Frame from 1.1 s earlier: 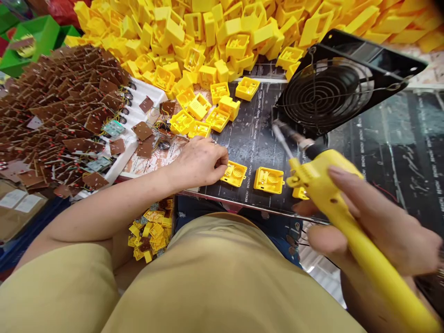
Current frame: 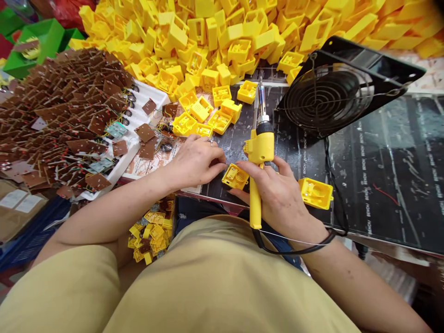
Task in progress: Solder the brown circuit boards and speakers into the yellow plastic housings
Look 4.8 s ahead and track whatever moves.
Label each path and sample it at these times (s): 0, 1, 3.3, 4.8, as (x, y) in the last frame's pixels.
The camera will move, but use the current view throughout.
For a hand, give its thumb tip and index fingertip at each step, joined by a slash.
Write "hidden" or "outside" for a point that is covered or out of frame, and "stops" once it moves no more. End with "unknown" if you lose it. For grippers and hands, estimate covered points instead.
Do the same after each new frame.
yellow soldering gun: (261, 148) (264, 146) (293, 212) (336, 162)
left hand: (224, 166)/(220, 166) (225, 165)/(224, 168) (226, 170)/(225, 173) (231, 180)/(240, 165)
right hand: (236, 184)/(236, 164) (236, 183)/(237, 162) (301, 230)/(311, 223) (291, 196)/(297, 183)

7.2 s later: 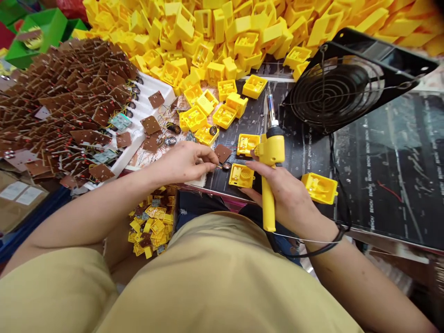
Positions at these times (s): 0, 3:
yellow soldering gun: (272, 150) (300, 202)
yellow plastic housing: (241, 176) (250, 169)
left hand: (215, 166)/(220, 168) (233, 167)/(232, 171)
right hand: (246, 187)/(247, 165) (303, 222)/(326, 224)

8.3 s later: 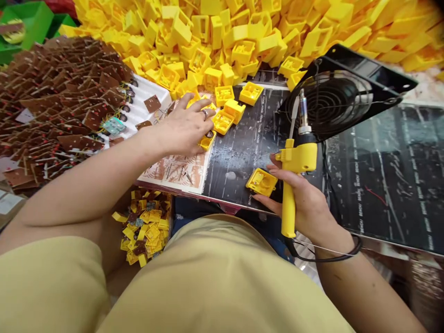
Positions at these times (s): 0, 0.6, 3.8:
yellow soldering gun: (300, 157) (303, 159) (325, 169)
yellow plastic housing: (262, 182) (273, 182) (279, 177)
yellow plastic housing: (207, 141) (235, 171) (235, 180)
left hand: (206, 150)/(211, 133) (226, 179)/(238, 154) (229, 169)/(224, 170)
right hand: (257, 195)/(267, 172) (268, 193)/(276, 172) (286, 197)/(287, 188)

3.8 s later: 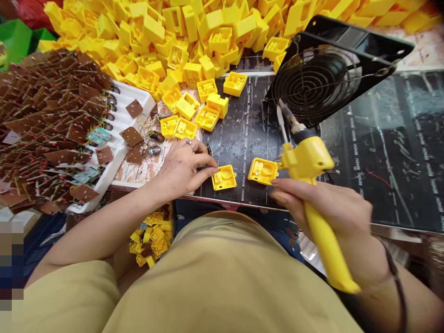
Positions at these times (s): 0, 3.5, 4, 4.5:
yellow soldering gun: (309, 159) (303, 152) (276, 143) (300, 146)
yellow plastic housing: (263, 171) (259, 172) (246, 168) (248, 169)
green circuit board with speaker: hidden hidden (120, 109) (214, 177)
left hand: (216, 167)/(213, 168) (138, 125)/(148, 122) (137, 82)/(127, 89) (245, 175)/(237, 175)
right hand: (272, 192)/(271, 183) (266, 199)/(271, 171) (244, 179)/(245, 160) (248, 196)/(265, 174)

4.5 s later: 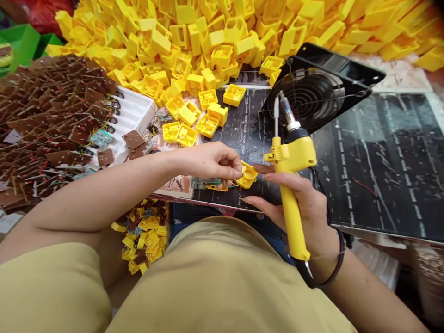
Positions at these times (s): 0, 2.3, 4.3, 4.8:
yellow soldering gun: (294, 155) (295, 200) hidden (309, 207)
left hand: (243, 180)/(235, 180) (235, 163)/(236, 165) (230, 166)/(227, 170) (224, 164)/(227, 171)
right hand: (246, 201)/(262, 180) (305, 221)/(302, 219) unknown

